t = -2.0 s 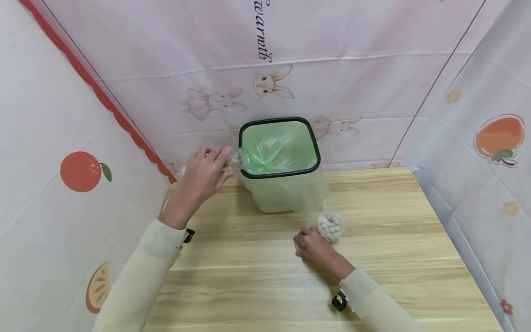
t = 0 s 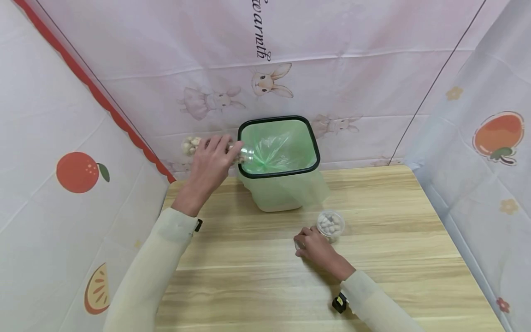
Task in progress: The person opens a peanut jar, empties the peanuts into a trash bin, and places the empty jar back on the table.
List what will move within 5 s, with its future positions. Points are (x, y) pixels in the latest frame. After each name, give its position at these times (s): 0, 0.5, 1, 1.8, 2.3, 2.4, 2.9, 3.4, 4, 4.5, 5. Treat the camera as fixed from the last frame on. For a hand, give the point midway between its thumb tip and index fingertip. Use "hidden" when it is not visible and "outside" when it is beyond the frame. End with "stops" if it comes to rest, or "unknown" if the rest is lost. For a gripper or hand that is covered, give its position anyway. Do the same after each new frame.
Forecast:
tall narrow clear jar: (217, 150) (218, 149) (219, 148) (218, 147) (218, 147) (218, 147) (218, 146) (218, 146) (218, 145) (218, 142) (221, 138)

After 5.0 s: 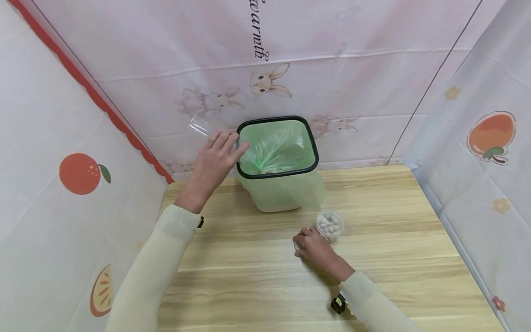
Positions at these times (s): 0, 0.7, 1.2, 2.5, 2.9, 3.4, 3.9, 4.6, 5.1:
tall narrow clear jar: (220, 138) (226, 147) (222, 146) (226, 213) (230, 229) (234, 231) stops
left hand: (235, 143) (232, 140) (225, 146) (225, 210) (228, 225) (232, 229) (233, 229) (234, 227) (230, 236)

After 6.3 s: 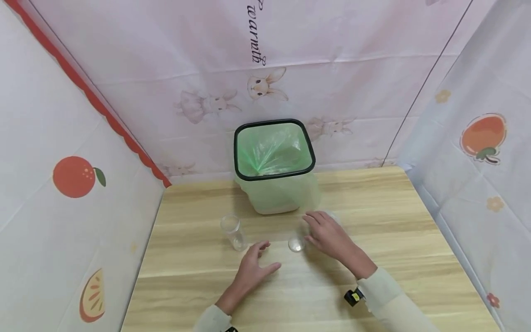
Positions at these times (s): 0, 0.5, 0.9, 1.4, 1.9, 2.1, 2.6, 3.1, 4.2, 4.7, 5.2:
wide clear peanut jar: (325, 228) (325, 228) (325, 228) (322, 227) (321, 227) (321, 227) (322, 226) (321, 227) (300, 231) (292, 232) (288, 234)
wide clear jar lid: (326, 223) (326, 223) (326, 223) (325, 222) (325, 222) (325, 223) (324, 221) (324, 221) (306, 224) (298, 227) (295, 231)
left hand: (270, 252) (289, 240) (301, 234) (313, 229) (319, 227) (319, 226) (319, 225) (319, 226) (300, 231) (293, 232) (291, 236)
right hand: (300, 226) (307, 222) (311, 222) (315, 222) (316, 222) (316, 222) (317, 221) (318, 222) (297, 227) (289, 230) (288, 234)

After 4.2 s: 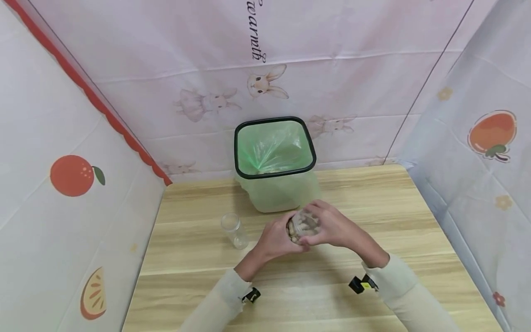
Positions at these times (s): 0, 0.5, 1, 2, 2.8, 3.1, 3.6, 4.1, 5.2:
wide clear peanut jar: (300, 230) (292, 231) (289, 233) (285, 226) (283, 229) (283, 230) (283, 228) (284, 225) (284, 230)
wide clear jar lid: (306, 222) (299, 226) (295, 229) (292, 220) (292, 226) (291, 227) (292, 224) (291, 218) (292, 227)
left hand: (301, 230) (293, 231) (292, 234) (285, 228) (286, 230) (285, 231) (284, 227) (283, 226) (284, 230)
right hand: (298, 225) (290, 229) (288, 233) (283, 221) (283, 228) (284, 229) (283, 222) (282, 222) (285, 229)

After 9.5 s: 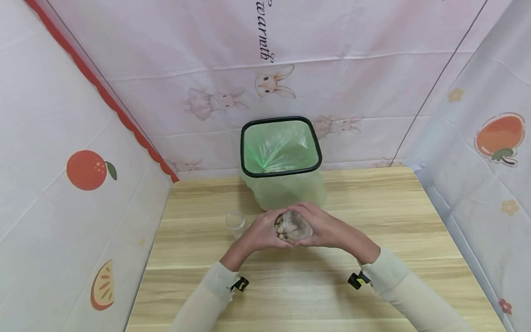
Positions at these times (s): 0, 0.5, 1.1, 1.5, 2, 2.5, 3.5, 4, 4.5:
wide clear peanut jar: (286, 228) (286, 223) (286, 218) (286, 213) (281, 206) (275, 201) (256, 181) (244, 170) (238, 164)
wide clear jar lid: (298, 225) (300, 221) (310, 216) (317, 213) (321, 215) (324, 224) (332, 235) (336, 234) (337, 235)
left hand: (287, 228) (286, 224) (285, 218) (283, 214) (278, 208) (271, 202) (252, 179) (241, 169) (236, 162)
right hand: (289, 227) (290, 221) (296, 213) (303, 210) (309, 216) (312, 223) (323, 232) (326, 233) (328, 234)

